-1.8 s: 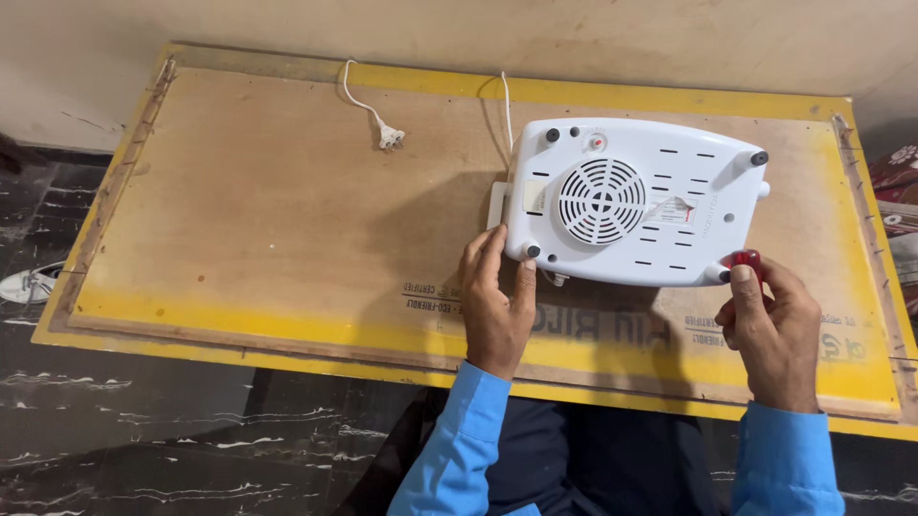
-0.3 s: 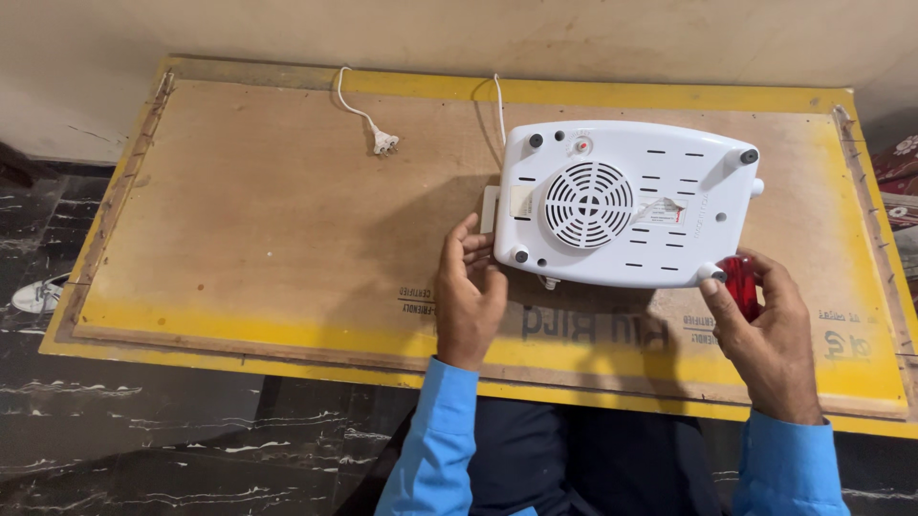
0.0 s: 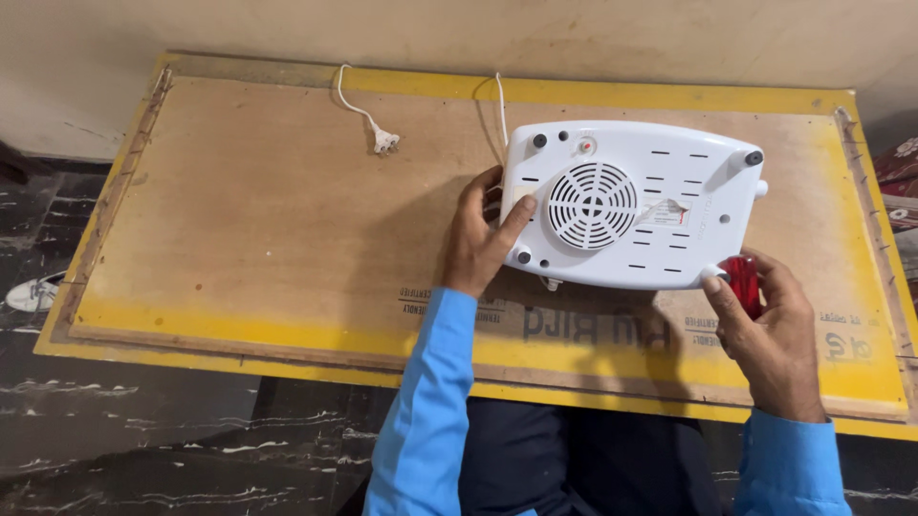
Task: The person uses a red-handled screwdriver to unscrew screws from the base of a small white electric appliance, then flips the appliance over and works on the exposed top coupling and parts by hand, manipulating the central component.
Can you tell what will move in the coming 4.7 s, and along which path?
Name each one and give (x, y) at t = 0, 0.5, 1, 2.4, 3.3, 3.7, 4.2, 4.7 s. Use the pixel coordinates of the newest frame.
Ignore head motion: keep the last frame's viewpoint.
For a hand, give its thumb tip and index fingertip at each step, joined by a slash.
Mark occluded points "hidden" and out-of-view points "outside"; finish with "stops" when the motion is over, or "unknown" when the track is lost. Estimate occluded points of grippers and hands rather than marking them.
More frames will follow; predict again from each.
white electric appliance: (628, 205) (620, 207) (652, 224) (650, 251) (656, 243) (664, 239) stops
red-handled screwdriver: (742, 287) (726, 285) (789, 295) (713, 202) (656, 182) (659, 179) (668, 170) (655, 170)
left hand: (531, 202)/(501, 171) (532, 187)/(507, 155) (563, 226)/(519, 179) (576, 256)/(531, 206) (586, 243)/(539, 196) (592, 243)/(544, 195) (598, 241)/(551, 192) (590, 240)/(552, 198)
right hand: (706, 281)/(732, 257) (687, 284)/(711, 253) (747, 289)/(788, 266) (740, 223)/(783, 172) (650, 203)/(677, 166) (659, 200)/(680, 163) (684, 190)/(692, 153) (648, 190)/(692, 160)

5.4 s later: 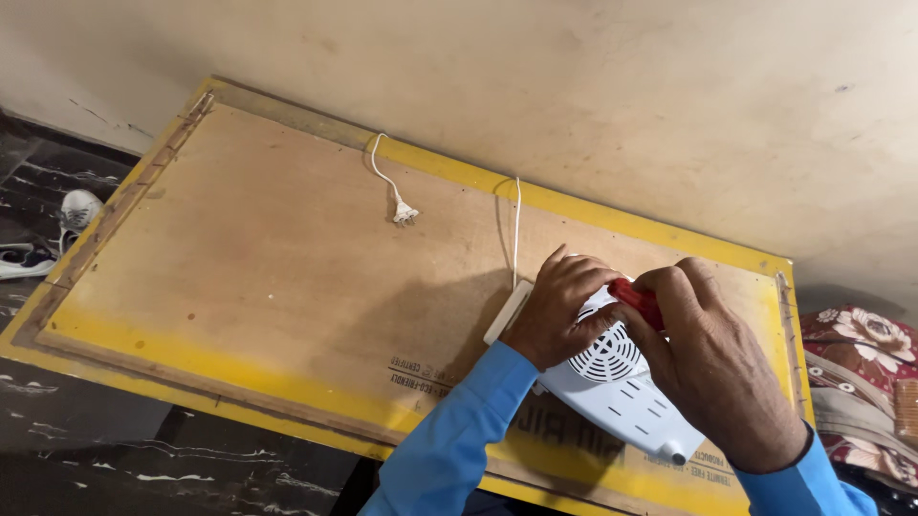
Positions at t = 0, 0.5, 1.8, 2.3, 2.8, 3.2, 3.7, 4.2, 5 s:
red-handled screwdriver: (635, 300) (642, 312) (622, 310) (626, 307) (627, 316) stops
left hand: (623, 315)/(621, 282) (635, 321)/(629, 278) (609, 313)/(620, 276) (601, 311)/(617, 277) stops
right hand: (621, 313)/(644, 291) (636, 334)/(657, 301) (620, 333)/(623, 297) (605, 318)/(636, 301) (605, 328)/(635, 309) (616, 343)/(651, 277) (606, 321)/(640, 310) (611, 337)/(632, 306) (602, 333)/(643, 322)

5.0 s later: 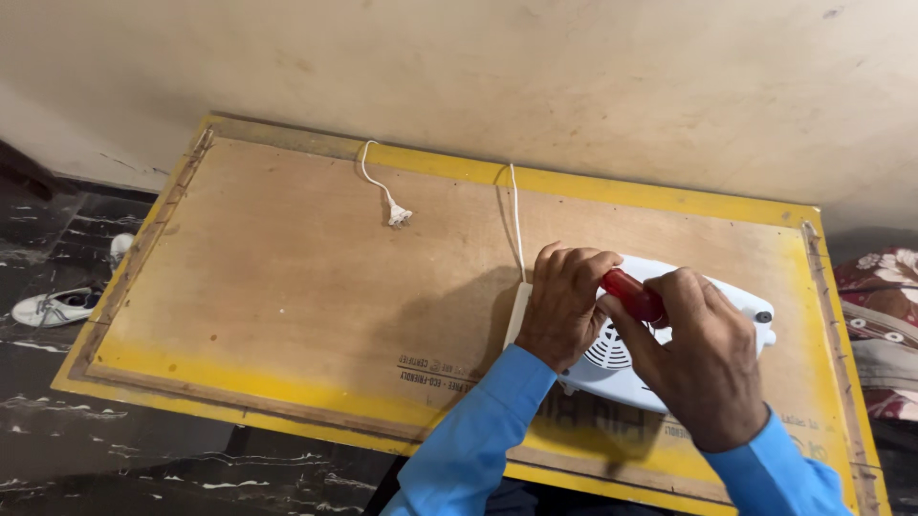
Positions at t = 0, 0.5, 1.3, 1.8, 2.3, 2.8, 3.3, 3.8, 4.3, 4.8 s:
white electric appliance: (637, 338) (638, 339) (639, 338) (647, 339) (648, 334) (656, 329) (650, 327) (646, 328) (646, 324) (631, 322)
red-handled screwdriver: (630, 292) (621, 292) (628, 284) (623, 278) (635, 278) (831, 341) (772, 459) (748, 475) (749, 471) (735, 462)
left hand: (615, 293)/(615, 257) (617, 291)/(608, 252) (617, 288)/(611, 255) (629, 287)/(622, 260) (619, 291)/(611, 246) (587, 294)/(557, 246) (553, 328)/(535, 292) (551, 332)/(531, 294) (550, 332)/(533, 292) (534, 331)/(519, 293)
right hand: (611, 309)/(652, 293) (619, 321)/(632, 284) (614, 300)/(644, 286) (659, 331)/(624, 290) (611, 290)/(669, 288) (850, 323)/(863, 323) (750, 386)/(757, 373) (735, 384)/(737, 374) (726, 378)/(727, 376) (707, 376)/(713, 371)

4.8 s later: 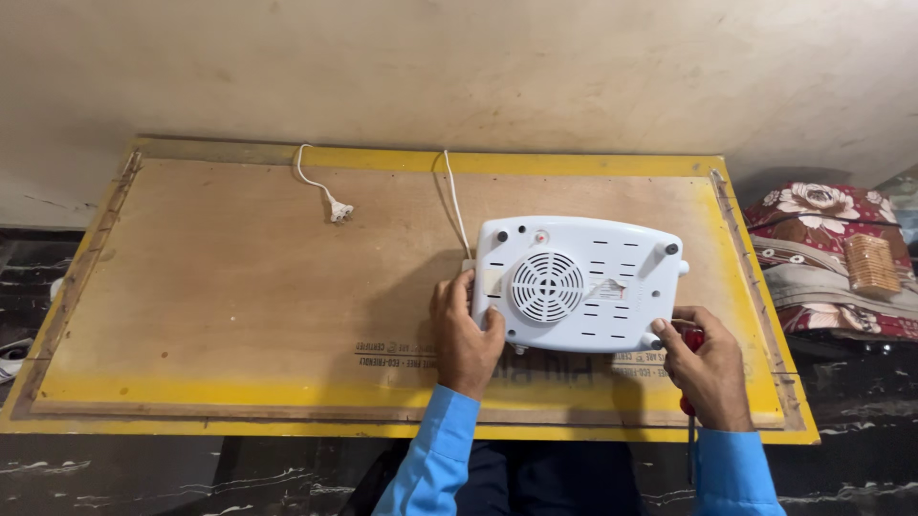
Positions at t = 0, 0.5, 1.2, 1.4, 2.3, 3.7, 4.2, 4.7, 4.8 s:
white electric appliance: (577, 284) (519, 284) (512, 285) (512, 285) (511, 287) (523, 288) stops
red-handled screwdriver: (688, 398) (633, 379) (677, 347) (655, 354) (706, 346) (654, 321) (645, 312) (654, 322) (656, 320)
left hand: (491, 309)/(473, 274) (441, 315)/(417, 281) (524, 290)/(526, 257) (548, 267)/(562, 238) (589, 242)/(560, 230) (602, 244)/(573, 232) stops
right hand: (654, 325)/(660, 321) (600, 318)/(606, 312) (697, 317)/(703, 313) (663, 334)/(672, 328) (740, 358)/(771, 342) (664, 345)/(680, 313) (665, 331)/(679, 315) (671, 354)/(691, 330) (662, 351)/(691, 328)

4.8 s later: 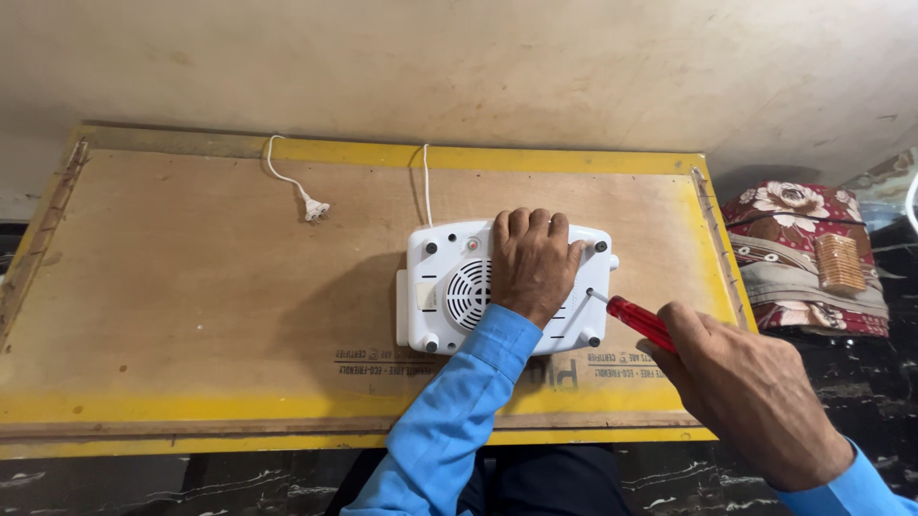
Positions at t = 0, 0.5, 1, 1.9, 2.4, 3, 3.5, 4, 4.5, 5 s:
right hand: (644, 350)/(672, 327) (629, 361)/(645, 306) (653, 375)/(630, 334) (628, 373)/(661, 321) (647, 369)/(670, 344) (662, 377)/(626, 323) (639, 336)/(674, 340) (667, 368)/(633, 311) (629, 323)/(662, 338) (666, 366)/(638, 317)

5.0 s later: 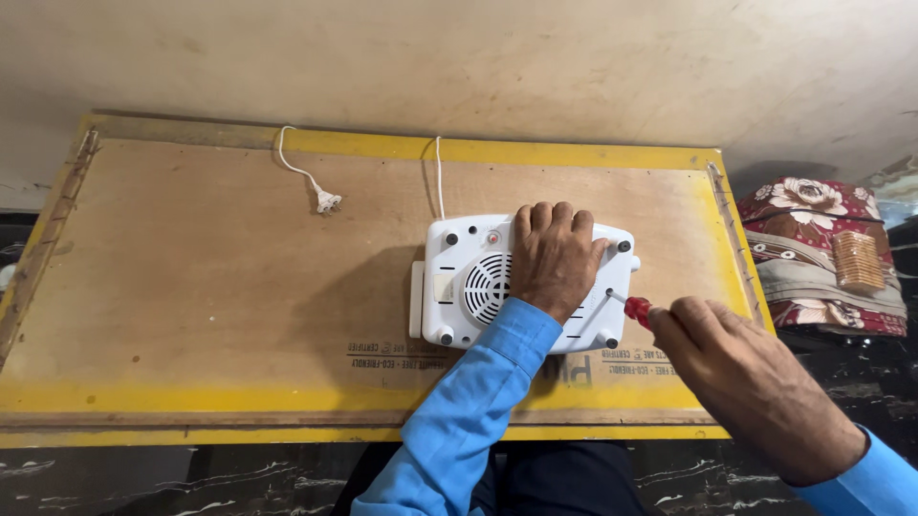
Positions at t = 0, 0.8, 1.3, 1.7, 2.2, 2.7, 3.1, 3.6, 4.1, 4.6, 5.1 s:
white electric appliance: (528, 284) (527, 284) (523, 284) (521, 286) (519, 285) (516, 285) (511, 285) (500, 283) stops
red-handled screwdriver: (640, 311) (636, 311) (642, 316) (644, 318) (640, 320) (638, 321) (623, 315) (607, 311) (596, 306) (599, 312) (606, 318)
left hand: (610, 244)/(582, 227) (607, 244)/(579, 226) (603, 243)/(575, 224) (603, 246)/(573, 228) (600, 243)/(572, 229) (595, 243)/(568, 229) (591, 244)/(563, 228) (575, 242)/(550, 226) stops
right hand: (680, 363)/(652, 314) (676, 369)/(638, 309) (641, 352)/(661, 310) (649, 351)/(682, 335) (644, 359)/(664, 323) (646, 363)/(662, 319) (653, 360)/(640, 314) (644, 361)/(617, 306) (618, 359)/(605, 302) (606, 345)/(612, 306) (603, 345)/(627, 319)

